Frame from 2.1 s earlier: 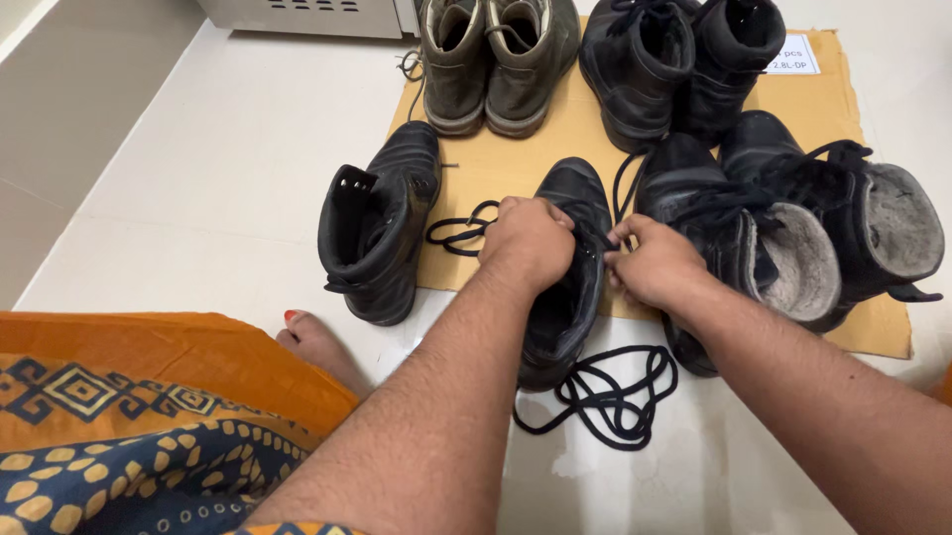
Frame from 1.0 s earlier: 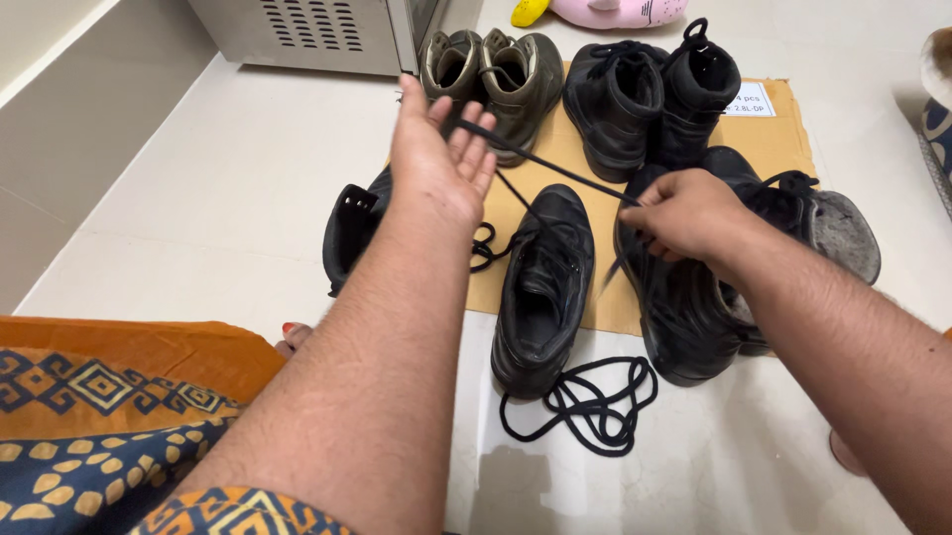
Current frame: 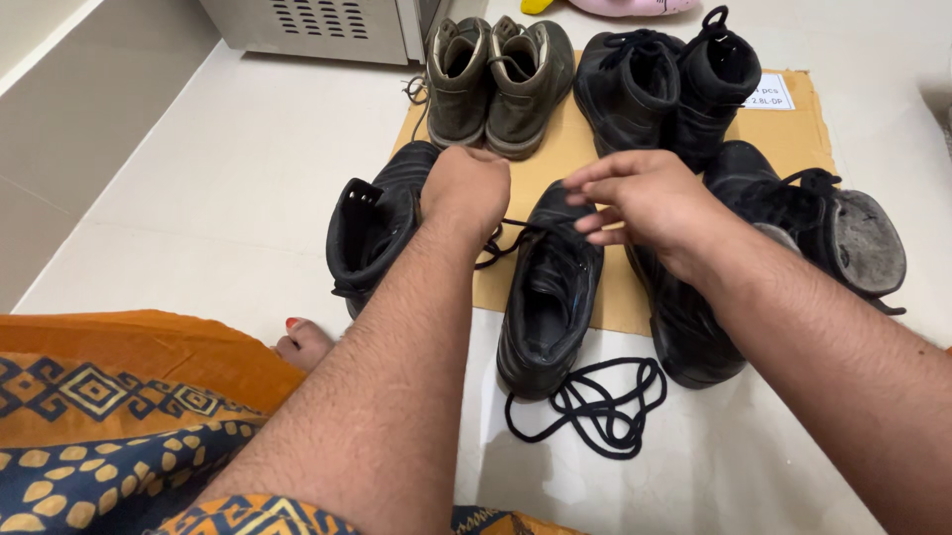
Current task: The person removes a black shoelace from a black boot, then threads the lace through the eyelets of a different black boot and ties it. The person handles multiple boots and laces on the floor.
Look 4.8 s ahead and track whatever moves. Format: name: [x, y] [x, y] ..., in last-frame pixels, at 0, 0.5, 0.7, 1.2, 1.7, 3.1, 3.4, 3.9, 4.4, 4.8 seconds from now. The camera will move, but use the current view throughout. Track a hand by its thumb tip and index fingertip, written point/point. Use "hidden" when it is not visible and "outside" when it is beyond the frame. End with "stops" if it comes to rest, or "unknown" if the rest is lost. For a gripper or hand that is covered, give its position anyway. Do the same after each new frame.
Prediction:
black leather boot: [550, 291] [550, 291] [550, 291] [551, 259] [552, 280] [559, 293] stops
black shoelace: [509, 227] [468, 236] [468, 236] [474, 231] [468, 235] [589, 205] [466, 242] [590, 218] [573, 227] [573, 230]
left hand: [498, 171]/[497, 175] [583, 214]/[562, 202] [614, 240]/[591, 215] [593, 234]/[577, 237] [545, 236]/[545, 224] [545, 256]/[543, 237] [545, 253]/[542, 237] [542, 253]/[544, 236] stops
right hand: [589, 185]/[572, 188] [609, 236]/[602, 231] [594, 231]/[587, 228] [593, 233]/[583, 217] [595, 200]/[590, 181] [610, 187]/[612, 181] [582, 249]/[585, 235] [613, 176]/[616, 161] [575, 250]/[599, 225] [578, 243]/[588, 242]

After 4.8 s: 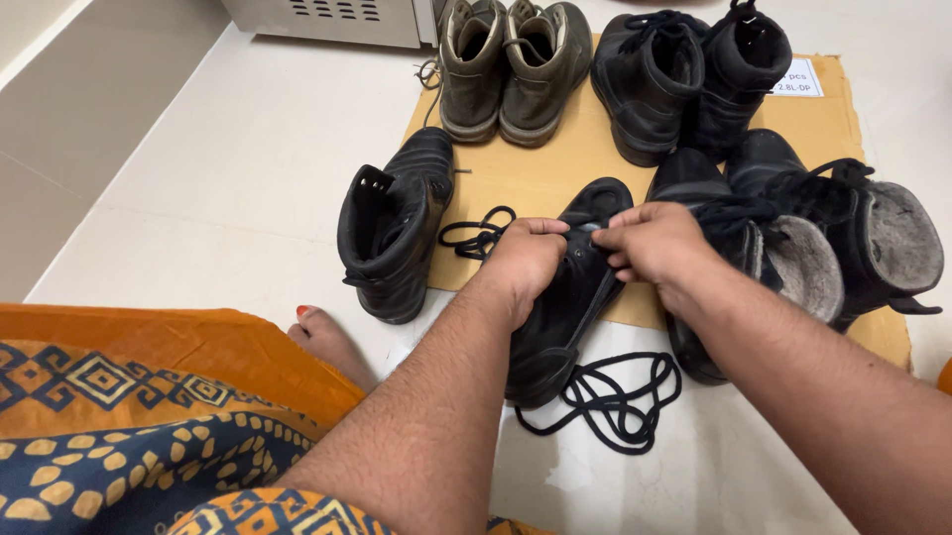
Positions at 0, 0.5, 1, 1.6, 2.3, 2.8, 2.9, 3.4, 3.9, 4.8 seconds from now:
black shoelace: [592, 223] [613, 203] [592, 219] [595, 211] [612, 194] [609, 158] [595, 187] [580, 203] [561, 222] [567, 203]
left hand: [562, 249]/[566, 231] [560, 248]/[566, 231] [561, 247]/[566, 230] [563, 249]/[567, 232] [560, 250]/[566, 232] [566, 251]/[566, 230] [573, 254]/[557, 223] [543, 206]/[556, 215] [514, 201]/[527, 202] [560, 229]/[570, 219]
right hand: [595, 236]/[605, 235] [634, 190]/[636, 195] [603, 221]/[602, 229] [606, 226]/[610, 229] [639, 156]/[640, 161] [665, 97]/[669, 96] [662, 117]/[671, 94] [593, 225]/[589, 234] [577, 241]/[567, 223] [581, 240]/[576, 221]

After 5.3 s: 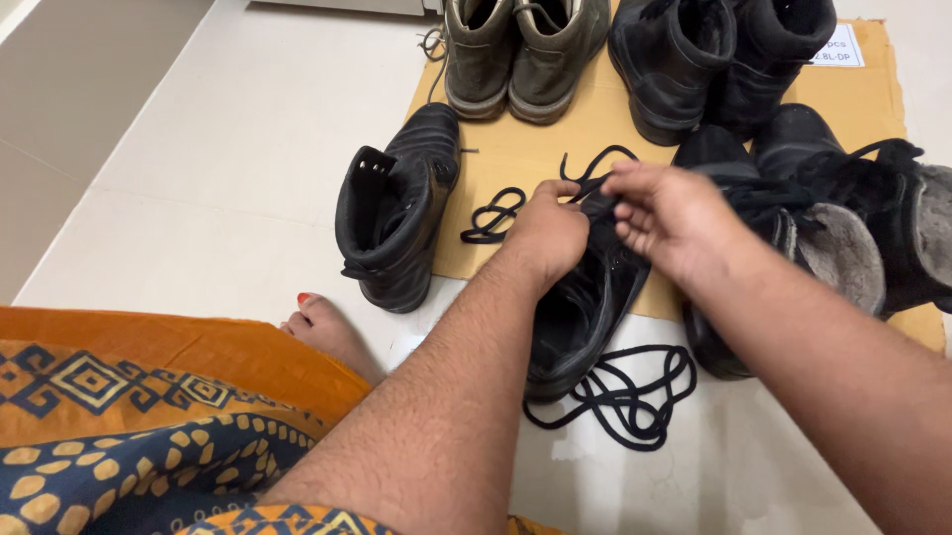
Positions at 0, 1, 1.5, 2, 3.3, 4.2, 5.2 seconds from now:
black shoelace: [583, 186] [574, 177] [592, 161] [588, 172] [593, 154] stops
left hand: [575, 217]/[570, 193] [554, 187]/[549, 183] [593, 156]/[595, 153] [582, 226]/[581, 209] [580, 194]/[587, 180] [553, 109]/[577, 117] [601, 81]/[605, 76]
right hand: [616, 179]/[612, 167] [625, 175]/[627, 177] [591, 215]/[588, 209] [609, 155]/[601, 149] [605, 108]/[608, 110] [606, 144]/[604, 153] [596, 177]/[597, 174]

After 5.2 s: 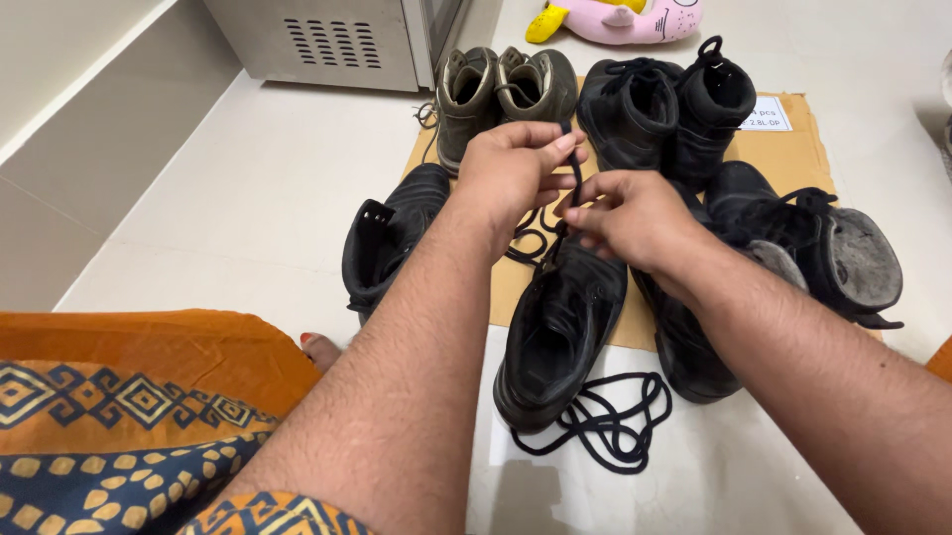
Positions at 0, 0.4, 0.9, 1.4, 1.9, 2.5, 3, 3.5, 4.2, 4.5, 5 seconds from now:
black leather boot: [562, 320] [562, 320] [572, 328] [573, 338] [558, 324] [558, 324] [551, 322] [589, 290] [590, 271] [590, 262] [585, 258]
black shoelace: [565, 201] [565, 205] [572, 180] [577, 218] [565, 209] [537, 223] [532, 240] [511, 251] [522, 227] [529, 218] [506, 224]
left hand: [566, 138]/[570, 134] [564, 220]/[566, 213] [575, 196]/[570, 206] [569, 196]/[576, 210] [551, 204]/[558, 214] [500, 155]/[517, 171] [496, 191]/[506, 206] [490, 286]/[472, 297] [507, 284]/[510, 254] [522, 263]/[533, 238] [531, 260]/[532, 246]
right hand: [566, 218]/[568, 215] [574, 183]/[569, 184] [591, 154]/[588, 152] [585, 257]/[572, 244] [589, 211]/[583, 213] [594, 229]/[597, 236] [581, 303]/[585, 302] [656, 215]/[636, 208] [613, 279]/[635, 272] [620, 282]/[636, 264] [631, 282]/[621, 260]

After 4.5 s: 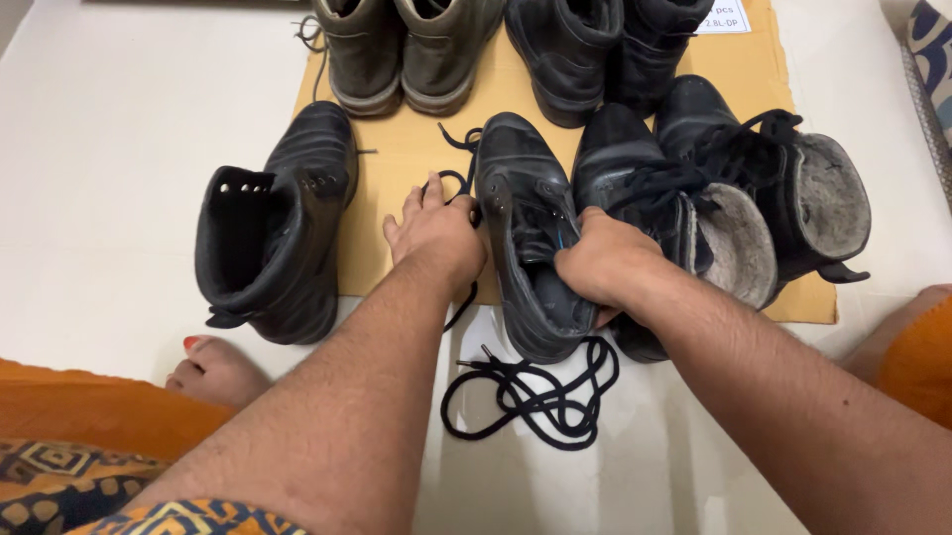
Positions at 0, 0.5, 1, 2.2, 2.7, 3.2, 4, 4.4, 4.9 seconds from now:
black leather boot: [531, 238] [526, 230] [544, 211] [553, 223] [544, 216] [482, 229] [396, 261] [429, 289] [429, 289]
black shoelace: [461, 186] [437, 195] [452, 235] [423, 348] [505, 359] [501, 376] [508, 434] [510, 434] [523, 400]
left hand: [459, 240]/[469, 208] [468, 235]/[469, 216] [467, 308]/[445, 275] [520, 343]/[518, 324] [575, 467]/[562, 467] [470, 399]/[475, 344] [496, 436]/[493, 426] [502, 402]/[488, 409] [509, 388]/[504, 387]
right hand: [566, 257]/[582, 232] [577, 255]/[566, 228] [586, 211]/[566, 196] [612, 201]/[587, 190] [606, 193]/[578, 183] [554, 199]/[531, 191] [470, 247]/[460, 225] [509, 210]/[499, 248] [534, 335]/[540, 335]

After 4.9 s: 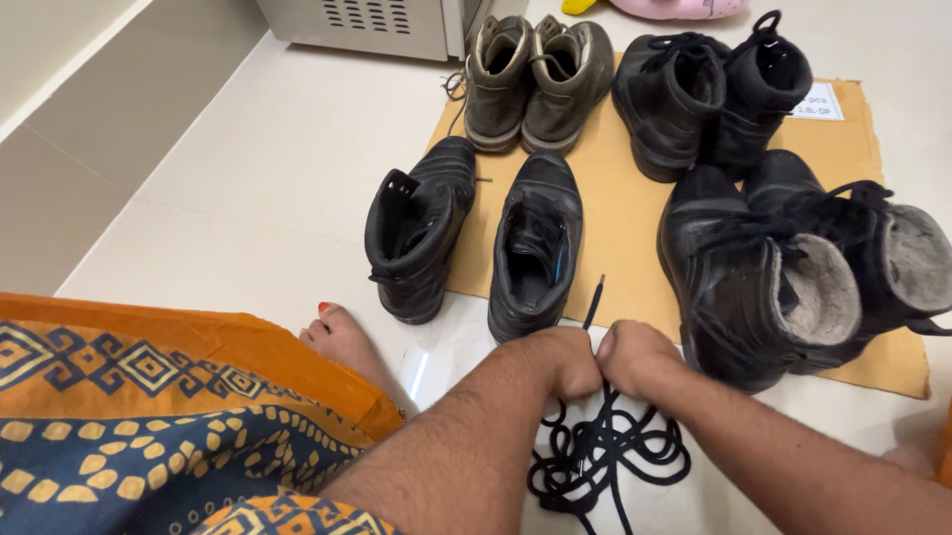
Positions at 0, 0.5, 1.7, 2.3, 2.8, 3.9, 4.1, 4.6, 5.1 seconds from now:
black shoelace: [588, 409] [639, 367] [651, 300] [640, 237] [641, 302] [639, 277] [675, 263] [682, 274] [677, 232]
left hand: [579, 389]/[573, 390] [671, 259]/[644, 206] [638, 186]/[645, 219] [502, 158]/[501, 160] [689, 167]/[669, 173] [642, 175]/[631, 196] [567, 128]/[581, 149] [660, 187]/[659, 168] [546, 107]/[558, 128]
right hand: [604, 351]/[610, 352] [675, 236]/[665, 241] [665, 208]/[662, 204] [694, 229]/[692, 217] [692, 160]/[686, 164] [689, 182]/[685, 186] [692, 187]/[689, 191] [695, 170]/[685, 172] [702, 181]/[694, 182]

